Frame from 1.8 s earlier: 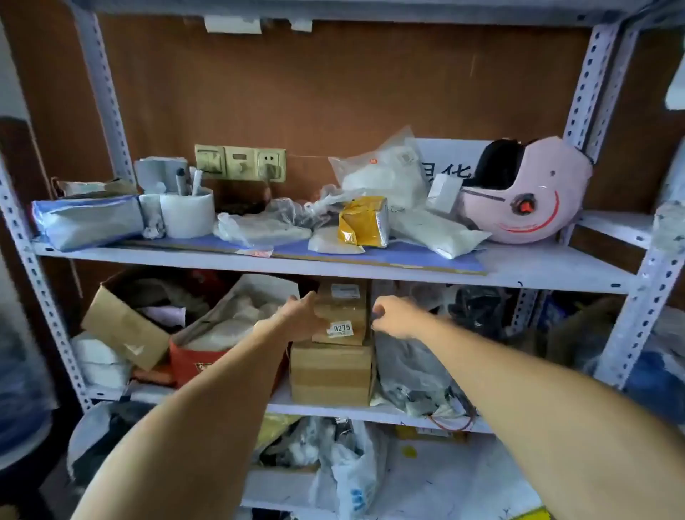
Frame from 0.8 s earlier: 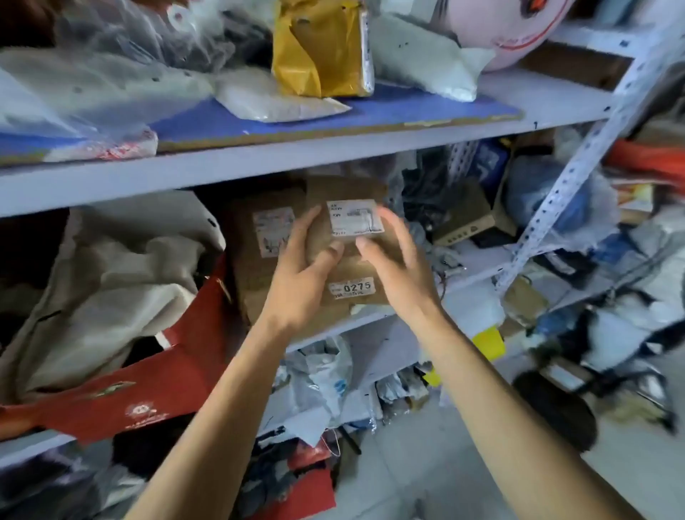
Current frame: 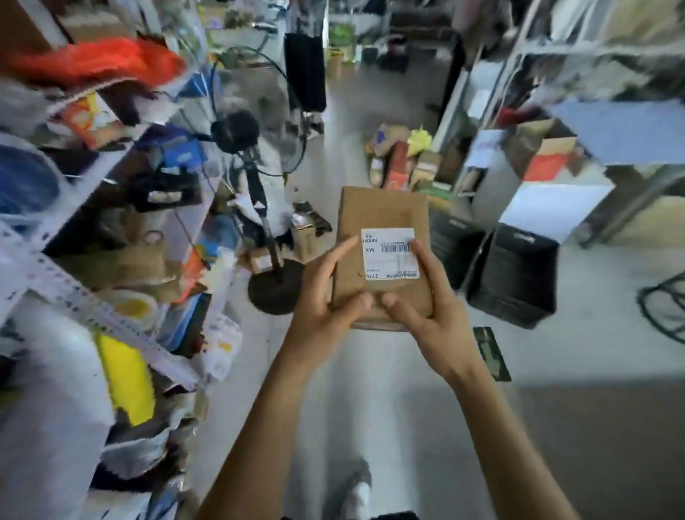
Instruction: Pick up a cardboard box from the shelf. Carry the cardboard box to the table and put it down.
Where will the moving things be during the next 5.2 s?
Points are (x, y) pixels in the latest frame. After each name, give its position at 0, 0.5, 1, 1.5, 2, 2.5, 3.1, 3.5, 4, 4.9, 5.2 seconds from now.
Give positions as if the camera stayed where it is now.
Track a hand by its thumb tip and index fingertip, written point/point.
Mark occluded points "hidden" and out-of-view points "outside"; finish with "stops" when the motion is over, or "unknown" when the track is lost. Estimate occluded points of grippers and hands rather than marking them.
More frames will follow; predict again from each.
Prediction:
small sealed cardboard box: (383, 257) (535, 216) (668, 186) outside outside outside outside outside outside outside outside
left hand: (367, 295)/(356, 238) (507, 242)/(518, 204) (630, 201)/(653, 175) outside outside outside outside outside outside outside outside
right hand: (385, 298)/(409, 240) (522, 245)/(560, 217) (640, 207)/outside outside outside outside outside outside outside outside outside

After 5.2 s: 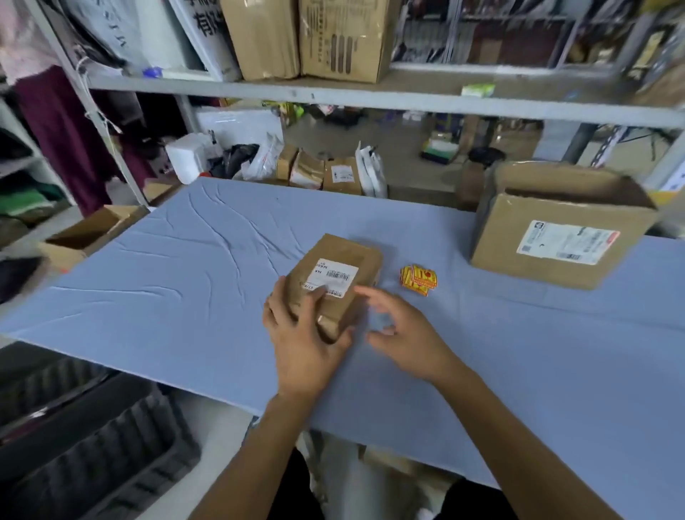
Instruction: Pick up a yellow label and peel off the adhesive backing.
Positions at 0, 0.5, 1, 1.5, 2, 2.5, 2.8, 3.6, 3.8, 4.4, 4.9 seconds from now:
small sealed cardboard box: (333, 283) (322, 267) (310, 261) stops
yellow and red fragile label: hidden hidden hidden (418, 282) (418, 282) (417, 282) (417, 279) (366, 331) (351, 340) (357, 328) (359, 333)
left hand: (355, 331)/(328, 294) (285, 293)/(297, 251) (399, 321)/(400, 298) (406, 296)/(400, 263) (407, 295)/(405, 284) (408, 293)/(404, 284) (410, 294)/(406, 283) (356, 323)/(358, 332) (346, 322)/(350, 326) (352, 335)/(351, 331) (354, 333)/(356, 332)
right hand: (367, 334)/(354, 287) (344, 294)/(356, 252) (421, 304)/(429, 270) (422, 286)/(425, 265) (422, 288)/(426, 270) (423, 285)/(424, 271) (428, 283)/(430, 266) (373, 320)/(370, 322) (354, 325)/(356, 328) (367, 332)/(360, 336) (368, 332)/(359, 334)

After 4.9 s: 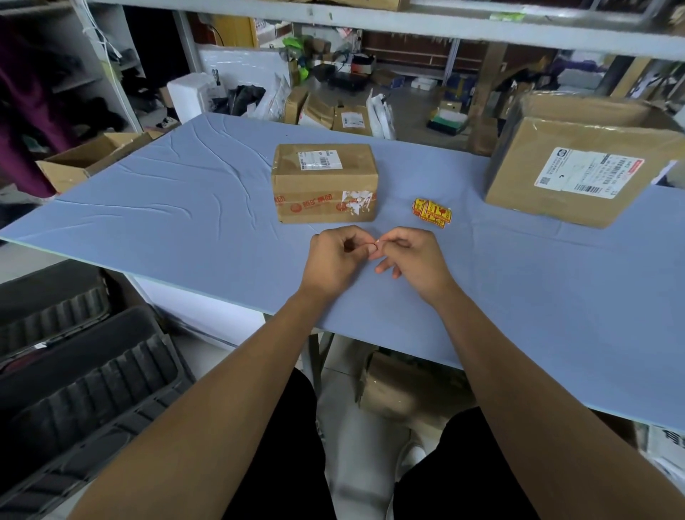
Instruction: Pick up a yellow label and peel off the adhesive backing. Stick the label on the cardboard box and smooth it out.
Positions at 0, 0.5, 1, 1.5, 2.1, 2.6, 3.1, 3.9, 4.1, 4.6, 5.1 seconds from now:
yellow and red fragile label: (376, 246) (375, 246) (373, 244) (375, 248) (365, 233) (360, 221) (373, 241) (369, 220) (362, 205) (359, 192) (359, 196)
left hand: (369, 246)/(372, 246) (370, 248)/(373, 247) (367, 245)/(371, 244) (372, 252)/(372, 247) (346, 242)/(355, 239) (337, 230)/(343, 230) (353, 237)/(360, 246) (352, 217)/(355, 213) (349, 199)/(352, 196) (348, 182)/(335, 186) (349, 183)/(331, 186)
right hand: (385, 245)/(375, 247) (385, 245)/(375, 250) (381, 249)/(373, 250) (381, 247)/(373, 254) (386, 248)/(380, 249) (398, 244)/(397, 249) (405, 229)/(401, 243) (377, 218)/(379, 217) (369, 204)/(373, 198) (370, 182)/(376, 171) (368, 184)/(374, 167)

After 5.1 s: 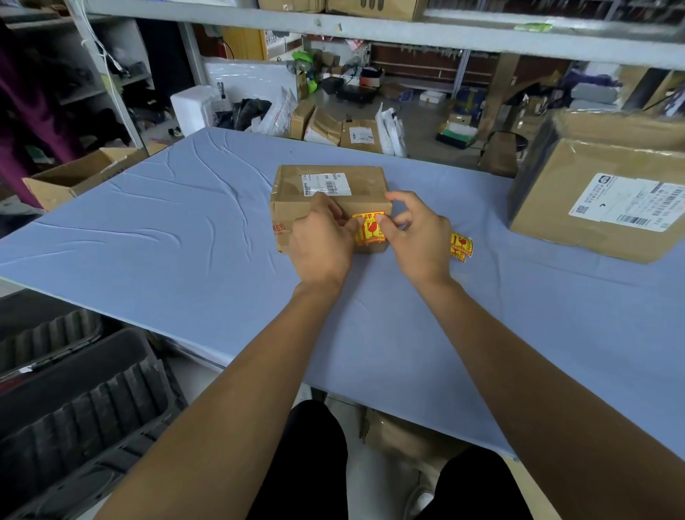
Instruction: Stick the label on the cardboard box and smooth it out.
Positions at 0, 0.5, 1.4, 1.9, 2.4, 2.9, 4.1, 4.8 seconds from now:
white label backing paper: hidden hidden hidden (471, 297) (456, 309) (457, 306) hidden hidden
left hand: (358, 213)/(338, 216) (365, 207)/(323, 194) (343, 264)/(320, 209) (464, 306)/(459, 302) (451, 302)/(449, 298) (453, 302)/(451, 300) (603, 126)/(601, 123) (298, 219)/(282, 176)
right hand: (380, 213)/(387, 194) (379, 213)/(386, 199) (424, 254)/(425, 207) (469, 310)/(462, 299) (459, 300)/(459, 304) (463, 305)/(464, 308) outside (358, 217)/(365, 174)

